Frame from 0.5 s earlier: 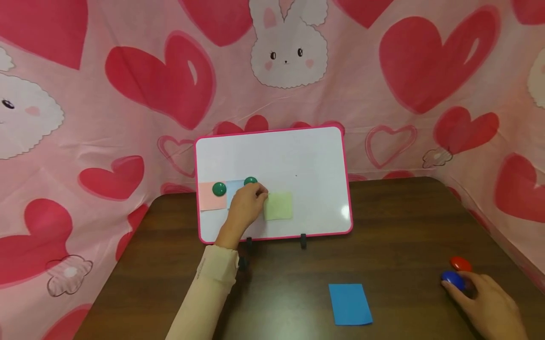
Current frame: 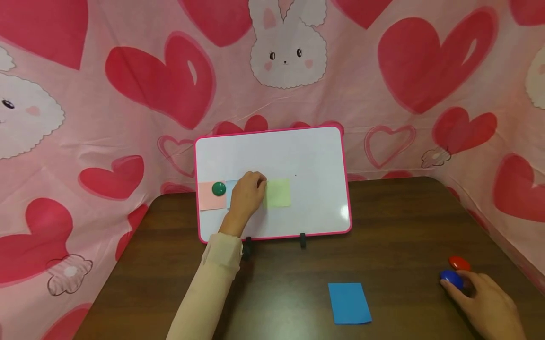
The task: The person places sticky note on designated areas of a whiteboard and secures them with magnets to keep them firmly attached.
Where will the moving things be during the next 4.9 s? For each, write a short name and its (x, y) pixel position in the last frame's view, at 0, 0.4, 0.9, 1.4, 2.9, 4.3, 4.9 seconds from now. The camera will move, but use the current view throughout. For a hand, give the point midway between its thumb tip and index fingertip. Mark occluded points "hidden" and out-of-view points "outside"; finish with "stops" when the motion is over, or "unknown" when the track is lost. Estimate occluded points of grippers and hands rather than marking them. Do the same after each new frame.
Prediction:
round blue magnet: (451, 280) (452, 278) (452, 279) (451, 279) (450, 280) (387, 236) (359, 216)
left hand: (264, 182) (264, 180) (263, 178) (266, 178) (272, 190) stops
right hand: (457, 280) (456, 280) (457, 281) (457, 281) (454, 282) (387, 239) (360, 220)

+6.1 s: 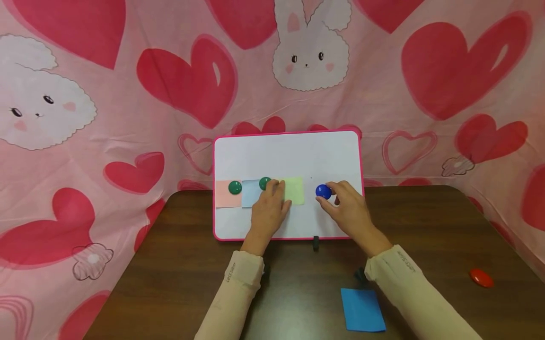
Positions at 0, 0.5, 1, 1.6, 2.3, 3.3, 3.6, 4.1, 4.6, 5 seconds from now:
round blue magnet: (324, 192) (309, 184) (298, 182) stops
left hand: (288, 192) (287, 192) (287, 192) (287, 192) (287, 191) (346, 290) (351, 302) (350, 304) (350, 303) (348, 299)
right hand: (322, 195) (308, 186) (297, 183) (296, 181) (321, 182) (425, 227) (451, 243) (481, 269) (486, 279) (488, 278)

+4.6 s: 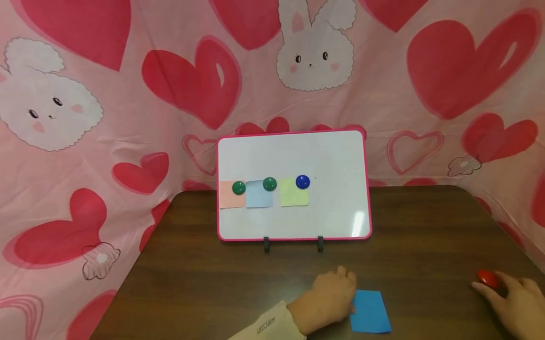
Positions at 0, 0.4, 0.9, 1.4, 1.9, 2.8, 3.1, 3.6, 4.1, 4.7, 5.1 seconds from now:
bright blue sticky note: (370, 312) (368, 310) (367, 309) (368, 305) (368, 292) (366, 270) (364, 272) (354, 248) (353, 237) (340, 224) (334, 206)
left hand: (355, 304) (353, 299) (355, 299) (355, 295) (352, 285) (354, 265) (350, 266) (343, 241) (341, 235) (331, 214) (322, 192)

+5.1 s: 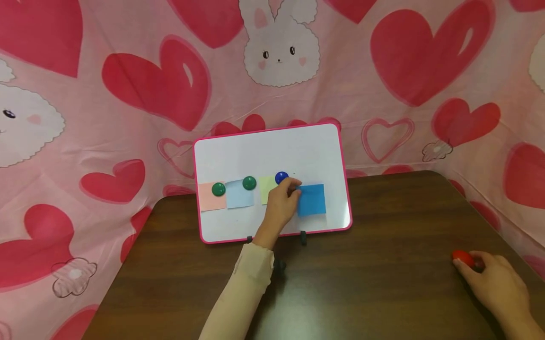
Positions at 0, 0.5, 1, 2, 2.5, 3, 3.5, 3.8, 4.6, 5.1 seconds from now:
bright blue sticky note: (311, 200) (309, 186) stops
round red magnet: (462, 258) (463, 257) (463, 258) (462, 259) (462, 258) (462, 258) (461, 258) (461, 258) (440, 244) (393, 220)
left hand: (300, 187) (298, 176) (297, 174) (300, 179) (301, 180) (302, 182) (304, 182) (305, 187) stops
right hand: (470, 258) (470, 258) (470, 258) (469, 258) (469, 258) (469, 257) (469, 257) (468, 257) (443, 246) (396, 223)

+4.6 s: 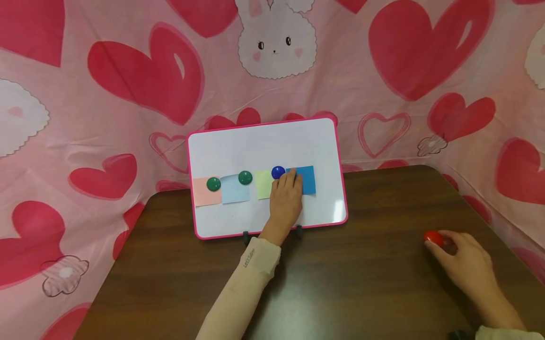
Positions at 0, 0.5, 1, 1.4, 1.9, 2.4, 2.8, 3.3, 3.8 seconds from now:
round red magnet: (434, 238) (389, 215) (369, 199) (354, 190) (338, 181) (326, 171) (317, 169) (312, 170) (312, 170)
right hand: (437, 240) (391, 218) (371, 202) (355, 193) (338, 183) (326, 174) (317, 170) (312, 170) (312, 171)

